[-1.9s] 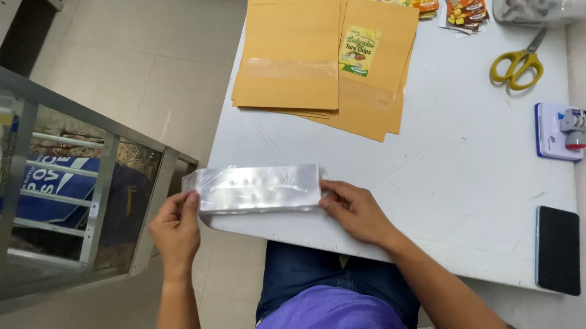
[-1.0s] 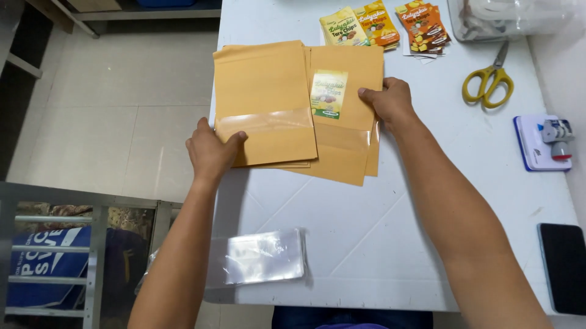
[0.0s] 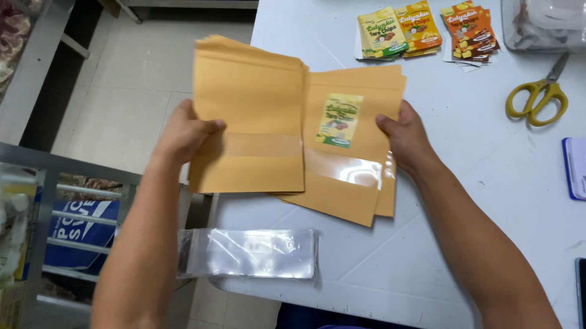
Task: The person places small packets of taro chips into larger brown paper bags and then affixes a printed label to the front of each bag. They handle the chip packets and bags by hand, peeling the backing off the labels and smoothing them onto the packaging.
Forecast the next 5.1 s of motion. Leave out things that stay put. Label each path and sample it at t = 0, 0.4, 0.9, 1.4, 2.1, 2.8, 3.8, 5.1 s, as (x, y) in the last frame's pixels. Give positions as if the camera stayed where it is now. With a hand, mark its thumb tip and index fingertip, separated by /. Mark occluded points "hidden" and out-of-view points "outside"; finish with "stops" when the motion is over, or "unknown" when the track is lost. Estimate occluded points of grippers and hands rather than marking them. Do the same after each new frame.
stack of plain brown pouches: (249, 119) (122, 80) (360, 116) (436, 159) (450, 182) (441, 176) (436, 176) (421, 170)
stack of labeled brown pouches: (346, 142) (305, 108) (268, 100) (305, 106) (295, 100) stops
left hand: (222, 121)/(209, 111) (79, 106)/(28, 59) (323, 136)/(302, 105) (355, 157)/(363, 142) (396, 115)/(383, 123) (378, 114)/(375, 105) (365, 119)/(364, 105) (372, 155)/(373, 148)
right hand: (378, 118)/(377, 102) (341, 87)/(349, 78) (407, 157)/(414, 125) (480, 180)/(485, 160) (503, 184)/(491, 157) (491, 185)/(478, 158) (491, 186)/(489, 145) (485, 170)/(498, 156)

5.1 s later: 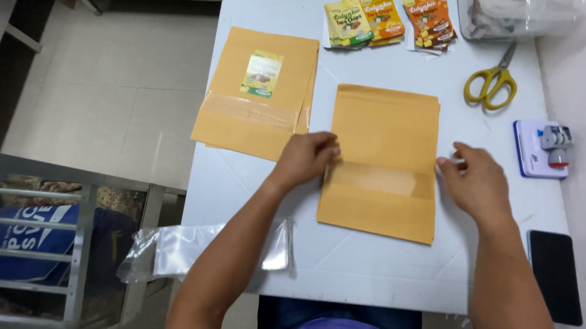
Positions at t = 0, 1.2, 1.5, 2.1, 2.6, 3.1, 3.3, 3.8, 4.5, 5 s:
stack of green chip labels: (347, 23) (337, 16) (341, 17) (352, 3) (386, 23) (427, 37) (392, 27) (345, 1) (345, 25) (336, 22)
left hand: (334, 149)/(336, 143) (332, 133)/(334, 138) (330, 132)/(332, 137) (324, 127)/(325, 123) (309, 143)/(303, 121) (301, 138)/(301, 132) (300, 136)/(299, 130) (308, 140)/(297, 124) stops
right hand: (442, 160)/(453, 147) (326, 37)/(358, 17) (326, 36)/(359, 16) (338, 17)/(364, 9) (375, 33)/(400, 10) (412, 44)/(447, 15) (378, 39)/(413, 11) (328, 16)/outside (352, 33)/(362, 35) (341, 34)/(358, 40)

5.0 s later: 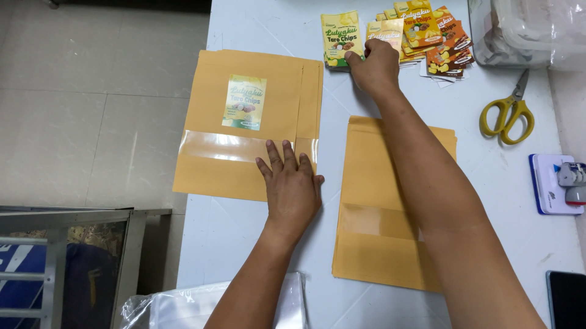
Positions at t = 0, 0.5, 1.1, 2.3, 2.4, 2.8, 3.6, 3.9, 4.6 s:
stack of plain brown pouches: (385, 203) (385, 203) (385, 203) (385, 203) (385, 203) (385, 203) (410, 207) (430, 230) (451, 244)
stack of yellow chip labels: (418, 25) (418, 21) (420, 21) outside outside outside outside outside outside
left hand: (317, 176)/(302, 156) (318, 177)/(303, 156) (319, 179)/(303, 157) (374, 248)/(355, 217) (418, 270)/(402, 231) (407, 299)/(390, 267) (381, 286)/(370, 274) outside/(396, 310) outside/(380, 326)
right hand: (348, 53)/(368, 62) (378, 54)/(410, 38) (412, 30)/(448, 21) (415, 235)/(419, 212) (408, 252)/(413, 227) (395, 285)/(406, 278) (447, 273)/(488, 245) (487, 288)/(494, 272) (519, 307)/(531, 291)

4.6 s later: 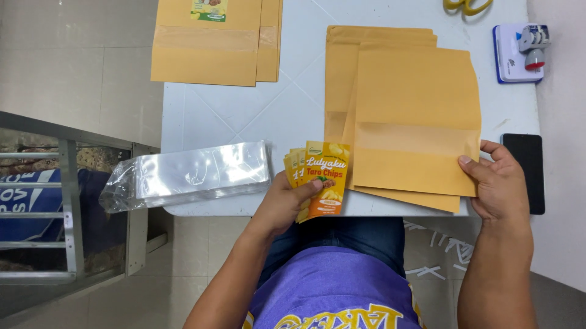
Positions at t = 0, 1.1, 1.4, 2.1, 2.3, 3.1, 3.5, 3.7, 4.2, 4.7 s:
stack of plain brown pouches: (407, 121) (392, 106) stops
stack of yellow chip labels: (320, 178) (325, 159) (335, 161) (327, 166) (336, 169) (452, 127) (433, 43) outside outside outside
left hand: (322, 182)/(328, 174) (350, 161)/(337, 155) (370, 168)/(357, 160) (348, 161)/(343, 157) (352, 164)/(351, 160) (405, 139)/(399, 123) (388, 104)/(382, 91) (363, 96)/(365, 84) (365, 100)/(368, 87) (374, 123)/(364, 97)
right hand: (461, 158)/(475, 146) (404, 148)/(439, 122) (372, 161)/(375, 159) (421, 137)/(443, 123) (380, 174)/(383, 158) (449, 145)/(450, 129) (440, 57)/(438, 43) outside outside outside

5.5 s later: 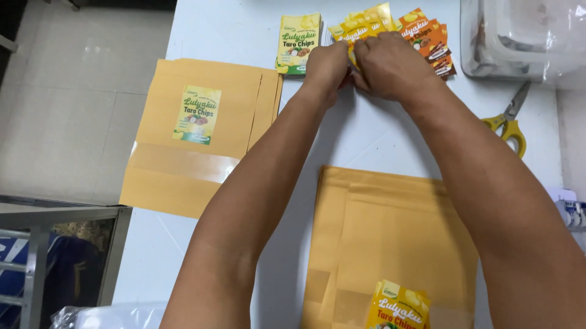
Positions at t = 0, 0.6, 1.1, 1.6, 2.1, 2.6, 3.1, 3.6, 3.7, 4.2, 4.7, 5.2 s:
stack of yellow chip labels: (364, 29) (370, 36) (373, 35) (373, 32) (372, 31) (371, 33) (372, 36) (400, 82) hidden hidden hidden hidden
small bunch of yellow chip labels: (399, 309) (399, 309) (399, 309) (399, 309) (399, 309) (399, 309) (399, 309) (399, 309) (399, 309) (399, 309) (377, 300) (353, 278)
bunch of nutrition facts labels: (330, 38) (345, 52) (340, 44) (346, 45) (345, 41) (348, 47) (334, 46) (340, 98) (360, 137) (473, 265) (419, 325) outside
left hand: (343, 53)/(345, 58) (349, 65)/(347, 63) (353, 51)/(339, 48) (353, 55)/(349, 52) (359, 41)/(352, 50) (356, 40)/(348, 53) (338, 48)/(330, 52) (327, 119)/(323, 100) (351, 156)/(349, 141) (385, 326)/(370, 277) outside/(357, 277) (352, 318)/(342, 270)
right hand: (353, 75)/(365, 58) (360, 89)/(372, 51) (362, 77)/(375, 30) (367, 64)/(374, 31) (368, 62)/(376, 31) (371, 60)/(376, 31) (367, 65)/(371, 39) (372, 111)/(360, 87) (376, 148)/(372, 143) (485, 305)/(498, 304) outside outside

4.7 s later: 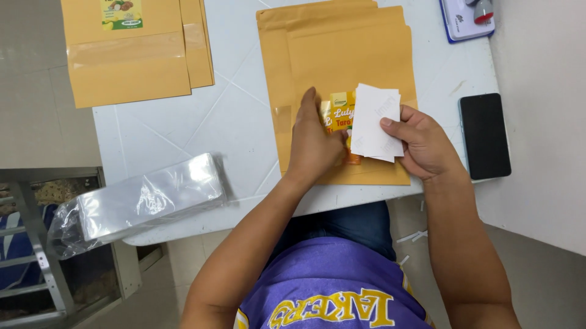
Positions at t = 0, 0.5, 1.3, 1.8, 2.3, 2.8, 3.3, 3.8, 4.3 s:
small bunch of yellow chip labels: (341, 123) (315, 108) (302, 119) (302, 122) (305, 120) (294, 118) (278, 123) (271, 126) (258, 121)
bunch of nutrition facts labels: (376, 122) (421, 95) (371, 115) (373, 120) (392, 102) (420, 78) (387, 87) (402, 86) (425, 50)
left hand: (343, 134)/(311, 90) (313, 117)/(296, 84) (300, 133)/(284, 96) (299, 137)/(282, 100) (298, 130)/(284, 104) (285, 127)/(273, 105) (263, 135)/(251, 101) (242, 129)/(239, 101) (244, 126)/(230, 99)
right hand: (379, 120)/(378, 112) (424, 99)/(433, 91) (383, 120)/(402, 92) (375, 141)/(394, 110) (390, 116)/(395, 97) (418, 93)/(426, 77) (380, 99)/(389, 85) (392, 98)/(406, 78) (436, 60)/(439, 50)

